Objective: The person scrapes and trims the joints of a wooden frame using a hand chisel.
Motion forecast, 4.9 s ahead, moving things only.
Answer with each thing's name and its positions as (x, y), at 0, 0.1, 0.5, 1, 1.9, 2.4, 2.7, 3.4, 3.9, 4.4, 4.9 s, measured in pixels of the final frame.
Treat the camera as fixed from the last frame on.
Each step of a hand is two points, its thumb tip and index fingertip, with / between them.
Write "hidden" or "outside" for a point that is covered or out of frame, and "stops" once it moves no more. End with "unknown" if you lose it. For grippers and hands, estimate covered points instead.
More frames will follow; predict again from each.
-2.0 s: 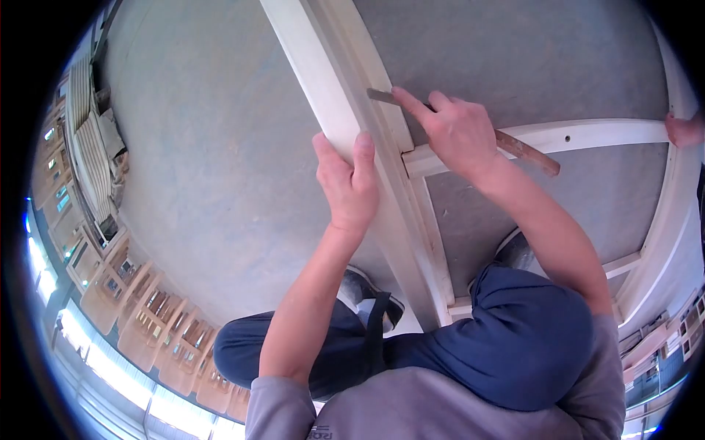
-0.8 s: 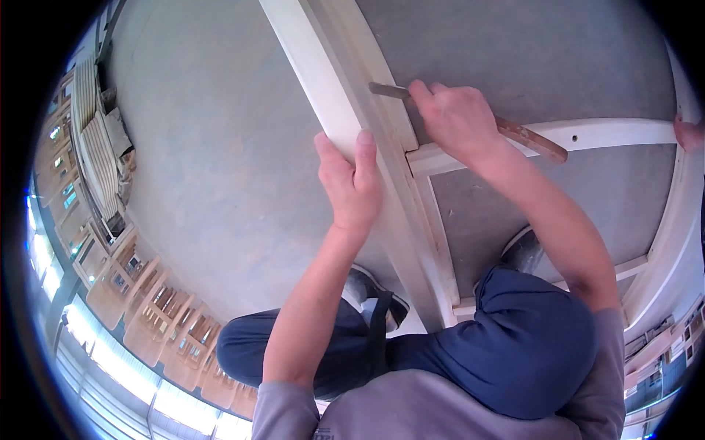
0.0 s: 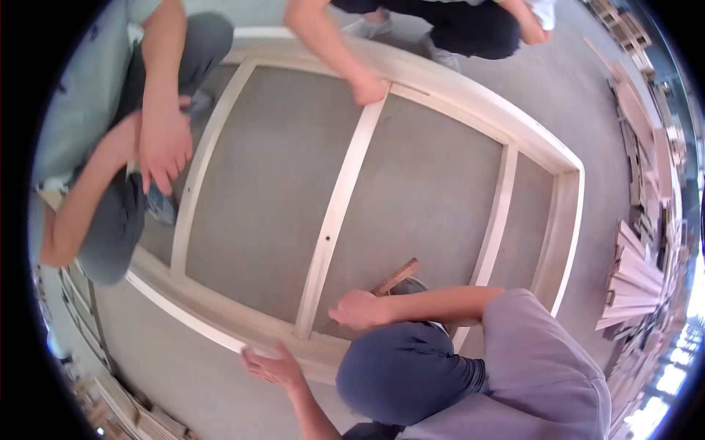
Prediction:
wooden-handled chisel: (374, 294) (371, 298) (380, 305) (271, 294) (286, 301) (310, 303) (290, 299) (282, 292) (283, 298) (285, 293) (281, 299)
left hand: (275, 343)/(253, 347) (310, 342)/(288, 334) (303, 360)/(301, 363) (260, 351)/(267, 357) stops
right hand: (343, 325)/(341, 315) (347, 329)/(343, 318) (347, 336)/(346, 329) (257, 309)/(258, 306) (273, 318)/(275, 313) (294, 326)/(291, 320) (282, 319)/(267, 327) (273, 325)/(268, 328) (285, 316)/(272, 330) (278, 324)/(270, 331) (280, 321)/(268, 331)

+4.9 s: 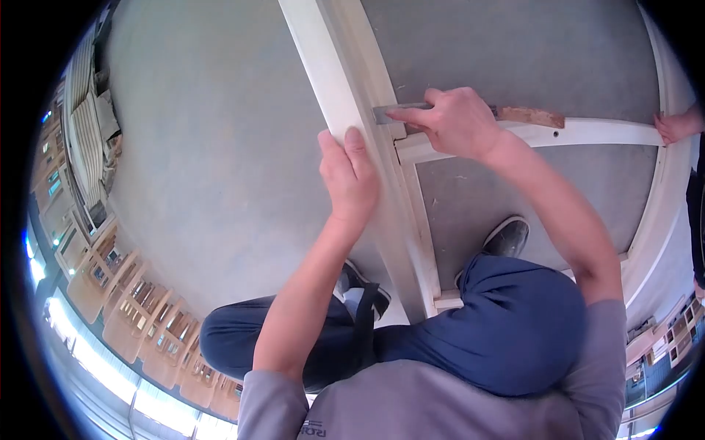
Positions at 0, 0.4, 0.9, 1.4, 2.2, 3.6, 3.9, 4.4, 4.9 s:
wooden-handled chisel: (471, 113) (481, 98) (474, 92) (478, 95) (471, 79) (473, 81) (489, 142) (484, 133) (489, 181)
right hand: (427, 124)/(394, 115) (419, 110)/(389, 102) (418, 108)/(396, 101) (422, 104)/(389, 94) (425, 91)/(388, 84) (421, 93)/(390, 85) (434, 144)/(408, 133) (420, 148)/(398, 134) (435, 183)/(414, 170)

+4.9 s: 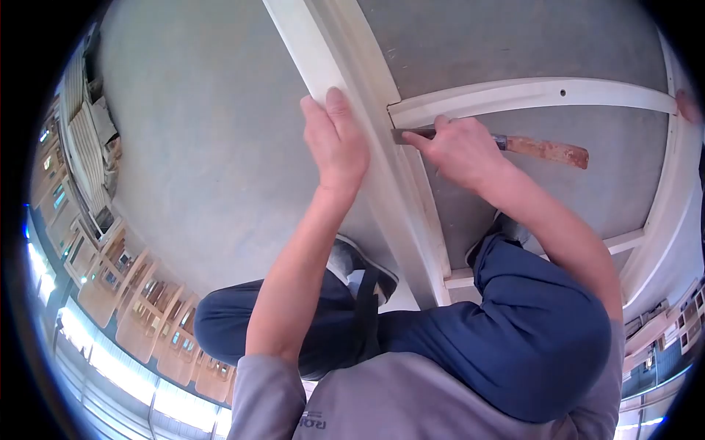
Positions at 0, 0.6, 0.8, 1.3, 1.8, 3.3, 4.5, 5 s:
wooden-handled chisel: (493, 142) (489, 132) (491, 125) (483, 109) (493, 155) outside outside (463, 15)
left hand: (335, 90)/(335, 106) (335, 89)/(331, 105) (334, 89)/(332, 106) (335, 90)/(332, 104) (332, 91)/(332, 106) (335, 96)/(334, 108) (346, 52)/(307, 50) (348, 54)/(305, 52)
right hand: (434, 146)/(411, 134) (435, 136)/(410, 124) (419, 129)/(406, 121) (431, 127)/(401, 118) (437, 156)/(412, 145) outside outside (390, 16)/(393, 7)

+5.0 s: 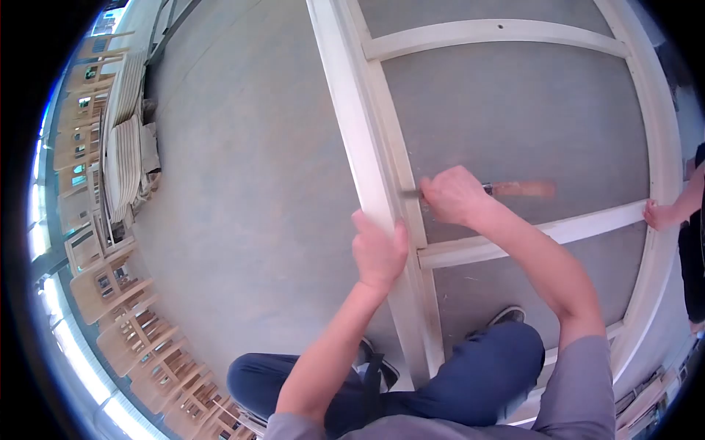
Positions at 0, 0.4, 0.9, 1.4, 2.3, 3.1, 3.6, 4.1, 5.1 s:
wooden-handled chisel: (480, 189) (458, 87) (455, 73) (448, 79) (454, 78) (472, 151) (468, 129) (465, 100) (463, 95)
left hand: (400, 220)/(371, 210) (385, 171)/(356, 162) (387, 171)/(360, 161) stops
right hand: (430, 185)/(433, 176) (407, 99)/(396, 88) (407, 91)/(407, 94) (405, 89)/(391, 91) (408, 92)/(393, 90) (428, 150)/(418, 139) (420, 133)/(402, 125) (419, 120)/(397, 119) (417, 114)/(414, 114)

